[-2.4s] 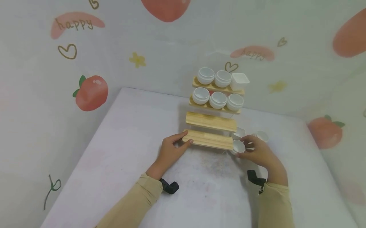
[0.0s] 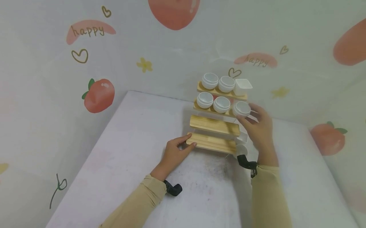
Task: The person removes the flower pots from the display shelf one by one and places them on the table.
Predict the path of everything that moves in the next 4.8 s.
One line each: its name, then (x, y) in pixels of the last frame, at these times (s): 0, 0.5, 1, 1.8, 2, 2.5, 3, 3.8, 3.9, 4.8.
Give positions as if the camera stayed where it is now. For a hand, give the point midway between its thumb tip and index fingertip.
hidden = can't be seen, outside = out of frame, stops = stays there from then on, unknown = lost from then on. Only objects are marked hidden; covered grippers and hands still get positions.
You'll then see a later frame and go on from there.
round white flower pot: (241, 110) (252, 116) (261, 129) (267, 140) (267, 141) (268, 142) (268, 143) (269, 145) stops
right hand: (241, 110) (253, 117) (261, 129) (269, 141) (269, 142) (269, 142) (269, 144) (271, 145) (271, 146) (271, 148)

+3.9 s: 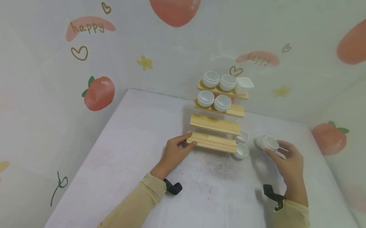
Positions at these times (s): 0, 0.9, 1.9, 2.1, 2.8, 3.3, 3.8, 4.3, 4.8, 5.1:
round white flower pot: (271, 145) (270, 147) (268, 150) (267, 151) (266, 153) (265, 155) stops
right hand: (272, 145) (272, 148) (270, 151) (269, 152) (267, 155) (267, 156) (268, 157) (272, 151) (270, 144) (268, 140)

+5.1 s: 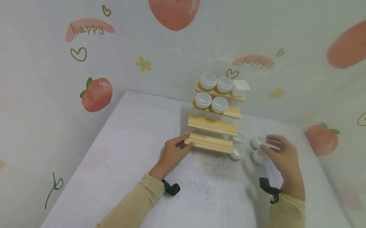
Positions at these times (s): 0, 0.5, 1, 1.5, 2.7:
right hand: (263, 141) (254, 131) (238, 120) (229, 111) (219, 105)

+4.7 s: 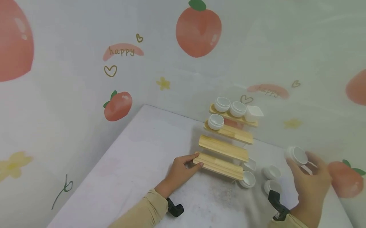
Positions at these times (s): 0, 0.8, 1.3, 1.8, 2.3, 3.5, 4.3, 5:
round white flower pot: (296, 156) (302, 176) (302, 182) (296, 181) (292, 180) (289, 181) stops
right hand: (297, 156) (306, 178) (307, 184) (299, 183) (296, 182) (293, 182) (301, 177) (279, 149)

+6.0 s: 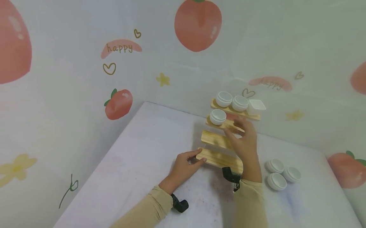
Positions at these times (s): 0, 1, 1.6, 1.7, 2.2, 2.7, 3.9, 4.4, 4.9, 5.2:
round white flower pot: (218, 117) (218, 117) (218, 117) (218, 118) (222, 122) (230, 125) (252, 141) (270, 146) (288, 151) (297, 153)
right hand: (228, 123) (216, 117) (216, 118) (216, 118) (218, 119) (228, 124) (251, 140) (269, 145) (288, 150) (297, 153)

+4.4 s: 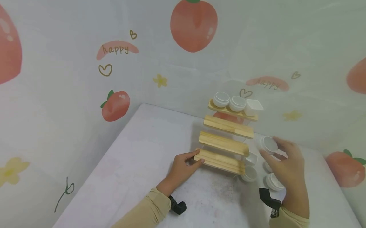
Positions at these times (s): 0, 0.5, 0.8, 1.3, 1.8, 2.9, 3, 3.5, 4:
round white flower pot: (268, 146) (286, 151) (294, 153) (302, 159) (307, 167) (304, 177) (304, 178) (299, 184) (297, 187)
right hand: (267, 145) (285, 149) (295, 153) (302, 158) (308, 166) (306, 176) (305, 178) (302, 185) (299, 190)

